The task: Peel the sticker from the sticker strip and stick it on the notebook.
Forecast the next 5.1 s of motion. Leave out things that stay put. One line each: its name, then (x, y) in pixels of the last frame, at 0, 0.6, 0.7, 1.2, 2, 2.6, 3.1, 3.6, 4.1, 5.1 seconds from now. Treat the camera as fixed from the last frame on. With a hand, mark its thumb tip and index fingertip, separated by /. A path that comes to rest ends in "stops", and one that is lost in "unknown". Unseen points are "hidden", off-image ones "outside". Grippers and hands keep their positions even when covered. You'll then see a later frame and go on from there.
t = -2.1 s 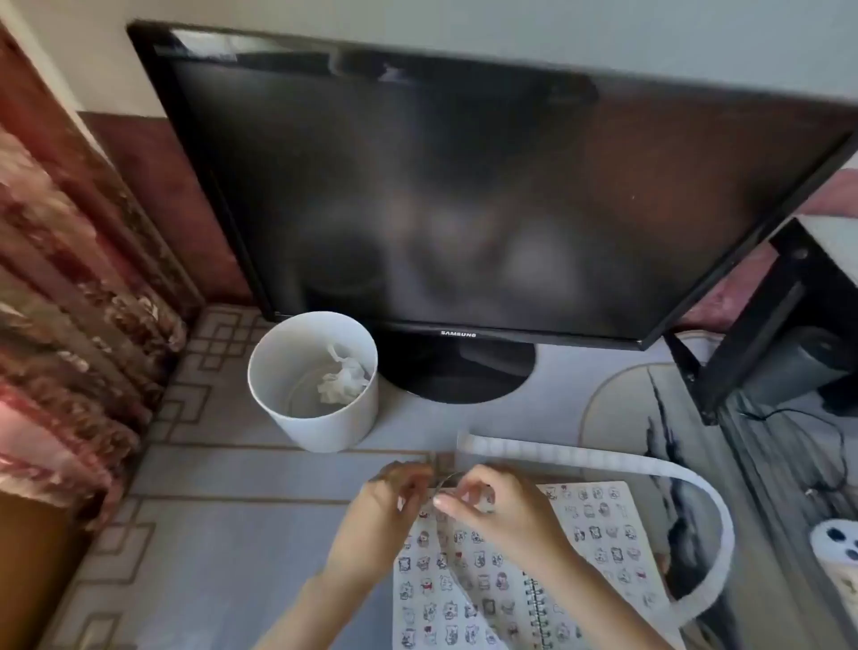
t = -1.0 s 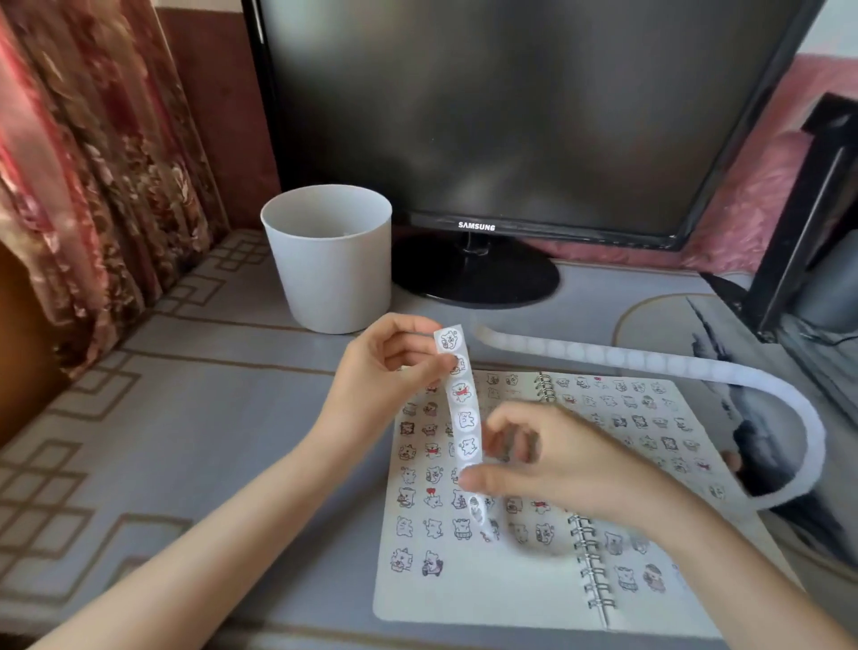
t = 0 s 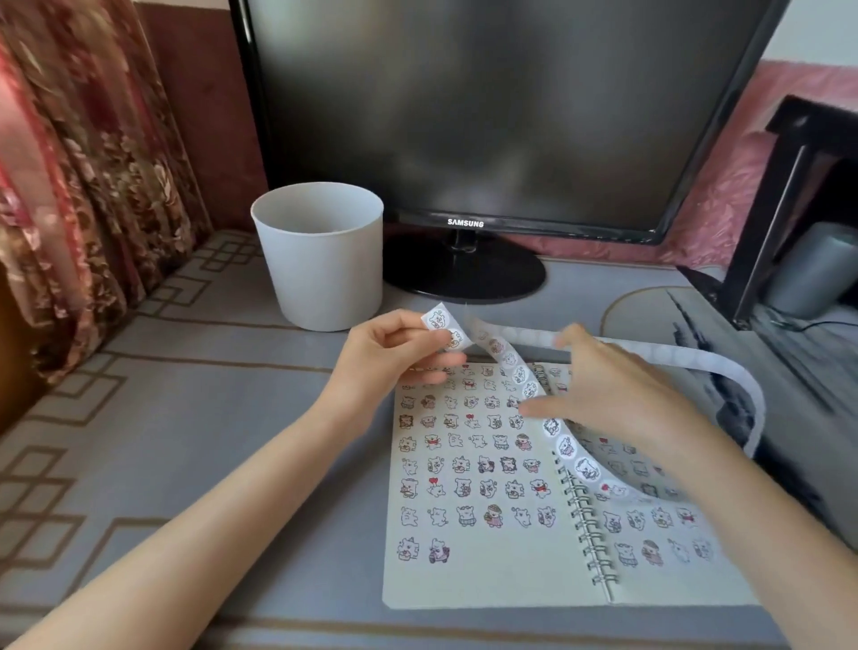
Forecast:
long white sticker strip: (753, 440) (719, 393) (715, 396) (693, 398) (680, 396) (681, 397) (679, 396) (676, 395) (676, 395) (658, 393)
round cartoon sticker: (438, 320) (449, 332) (451, 333) (458, 344) (462, 352) (467, 348) (468, 347) (472, 349) (480, 386) (469, 546)
round cartoon sticker: (456, 339) (461, 356) (463, 357) (469, 370) (469, 376) hidden hidden hidden hidden (467, 381)
left hand: (449, 335)/(442, 335) (456, 348)/(453, 350) (457, 351)/(452, 350) (467, 362)/(467, 352) (466, 367)/(471, 358) (467, 362)/(465, 365) (467, 359)/(468, 358) (466, 364)/(470, 358) (458, 364)/(458, 364) (466, 369)/(464, 373)
right hand: (517, 414)/(552, 361) (529, 342)/(502, 315) (514, 331)/(498, 317) (464, 345)/(463, 341) (465, 351)/(470, 349) (471, 343)/(474, 349) (472, 341)/(470, 346) (477, 342)/(477, 360) (482, 386)/(483, 368) (462, 540)/(471, 542)

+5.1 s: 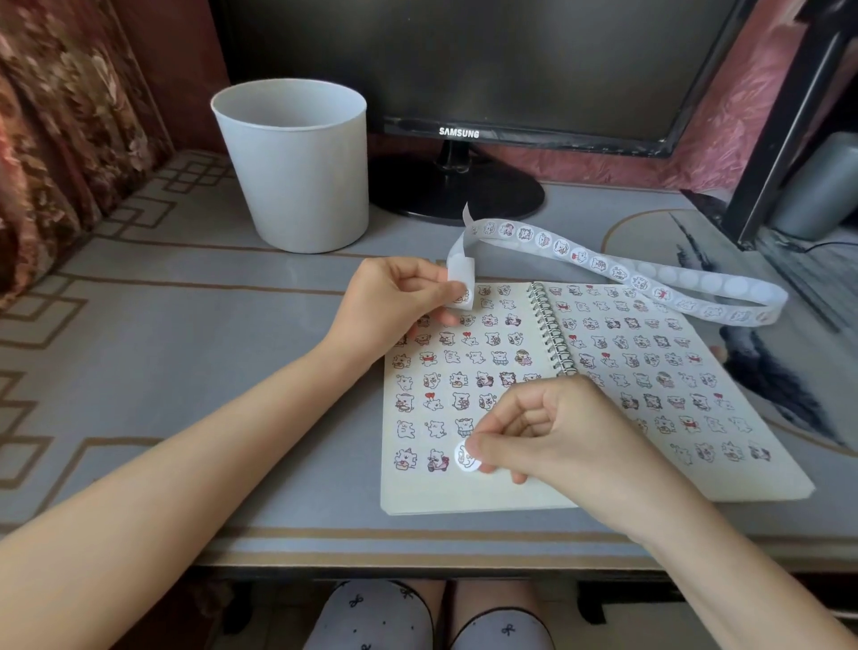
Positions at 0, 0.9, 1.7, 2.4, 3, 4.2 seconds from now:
right hand: (461, 449)/(471, 450) (459, 446)/(470, 453) (467, 436)/(482, 425) (471, 421)/(477, 415) (480, 280)/(477, 275) (472, 296)/(482, 299)

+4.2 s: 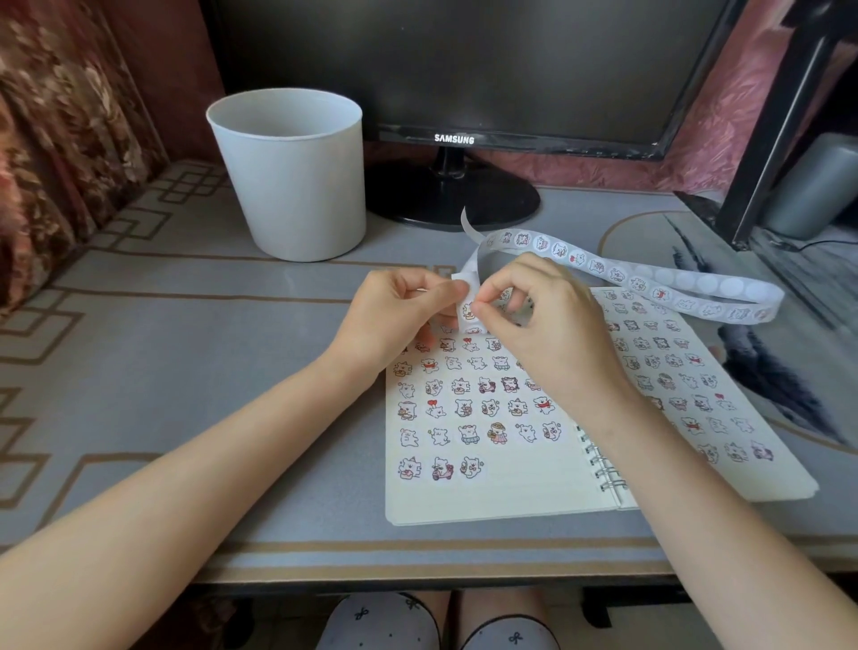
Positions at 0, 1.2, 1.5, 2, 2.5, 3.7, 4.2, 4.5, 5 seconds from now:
round cartoon sticker: (471, 311) (509, 458) (505, 463) stops
right hand: (472, 302)/(482, 305) (495, 446)/(513, 448) (490, 455)/(507, 456) (487, 454)/(503, 456) (492, 457)/(504, 462) (486, 454)/(497, 454) (487, 453)/(499, 457) (487, 452)/(504, 459) (495, 442)/(511, 422)

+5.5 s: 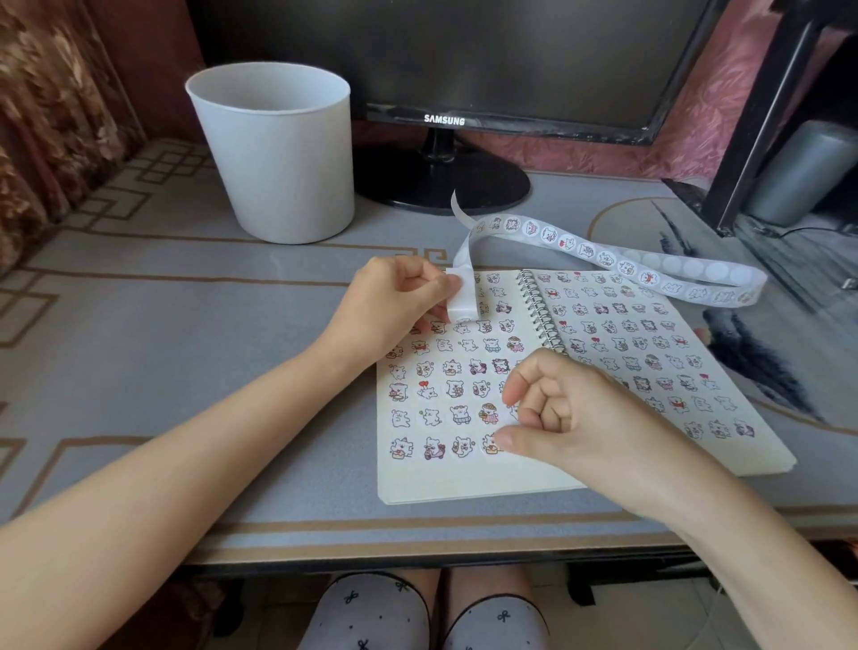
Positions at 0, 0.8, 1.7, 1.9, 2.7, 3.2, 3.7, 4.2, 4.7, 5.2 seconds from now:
round cartoon sticker with red bow: hidden (463, 299) (485, 290) (484, 291) (526, 386) (527, 442) stops
round cartoon sticker: hidden hidden (482, 313) (482, 317) (481, 329) (477, 334) stops
left hand: (455, 276)/(449, 300) (450, 254)/(449, 276) (474, 278)/(479, 286) (476, 280)/(481, 290) (473, 290)/(471, 305) (471, 289)/(467, 309) stops
right hand: (486, 438)/(500, 406) (474, 282)/(480, 274) (488, 287)/(488, 276) (488, 291)/(489, 282) (520, 382)/(523, 377) (511, 431)/(523, 431) (511, 423)/(522, 429) (511, 425)/(524, 431) (508, 430)/(526, 436) (526, 414)/(536, 407)

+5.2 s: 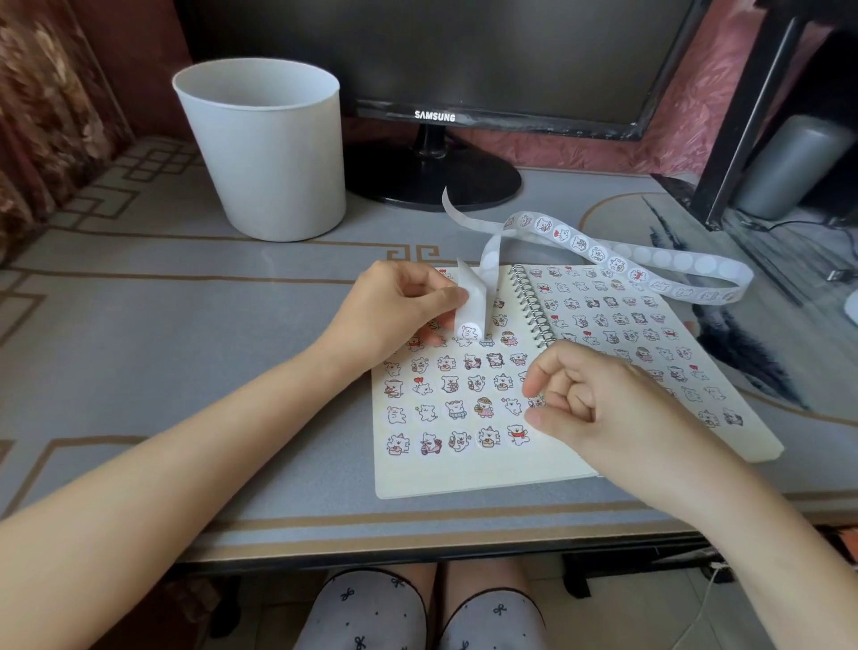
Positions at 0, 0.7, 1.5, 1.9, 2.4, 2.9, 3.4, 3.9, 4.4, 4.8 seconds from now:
round cartoon sticker: (469, 331) (468, 317) (482, 294) (483, 297) (479, 304) (550, 418) (545, 427) stops
round cartoon sticker: hidden hidden (484, 315) (484, 318) (484, 326) stops
left hand: (462, 289)/(458, 310) (458, 273)/(456, 291) (470, 279)/(474, 292) (474, 286)/(484, 291) (472, 282)/(472, 302) (470, 287)/(465, 312) stops
right hand: (519, 407)/(528, 400) (514, 319)/(517, 314) (492, 284)/(490, 272) (483, 293)/(486, 282) (484, 301)/(490, 302) (539, 407)/(548, 406) (531, 413)/(545, 421) (531, 415)/(545, 424) (528, 409)/(548, 420) (541, 410)/(554, 389)

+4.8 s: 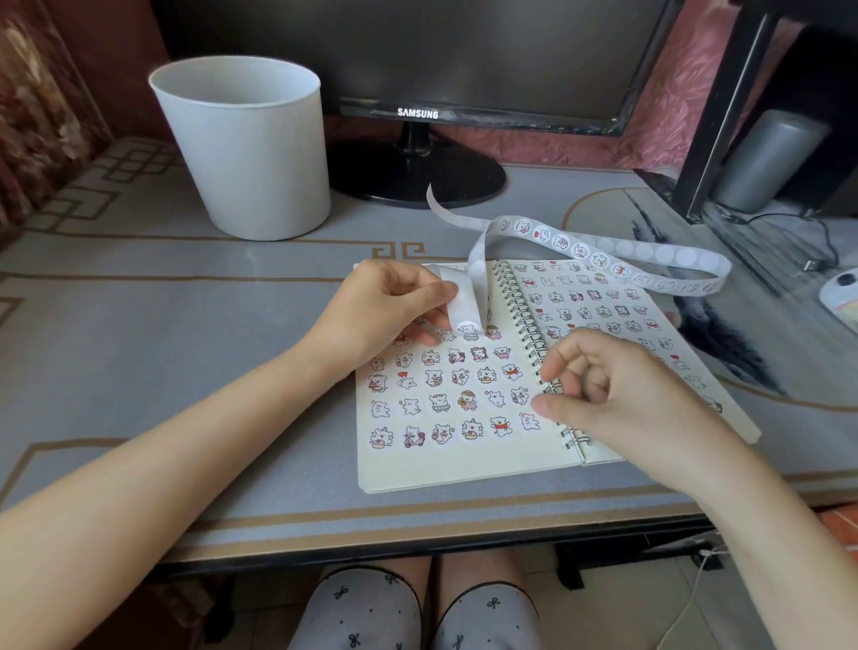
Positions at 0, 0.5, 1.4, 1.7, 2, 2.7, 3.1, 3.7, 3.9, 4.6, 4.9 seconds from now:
round cartoon sticker: (466, 326) (466, 326) (467, 314) (466, 285) (463, 285) (459, 290) (439, 320) (383, 467) stops
left hand: (455, 287)/(453, 309) (453, 287)/(451, 309) (449, 271)/(451, 294) (452, 267)/(456, 285) (451, 271)/(457, 279) (449, 270)/(457, 285) (442, 270)/(445, 293) (446, 276)/(441, 299) stops
right hand: (526, 402)/(539, 381) (526, 399)/(533, 385) (462, 307)/(468, 292) (464, 270)/(467, 257) (464, 273)/(462, 266) (464, 278)/(467, 281) (441, 314)/(445, 316) (375, 451)/(378, 457) (375, 452)/(380, 454) (366, 456)/(380, 454) (365, 455)/(383, 452)

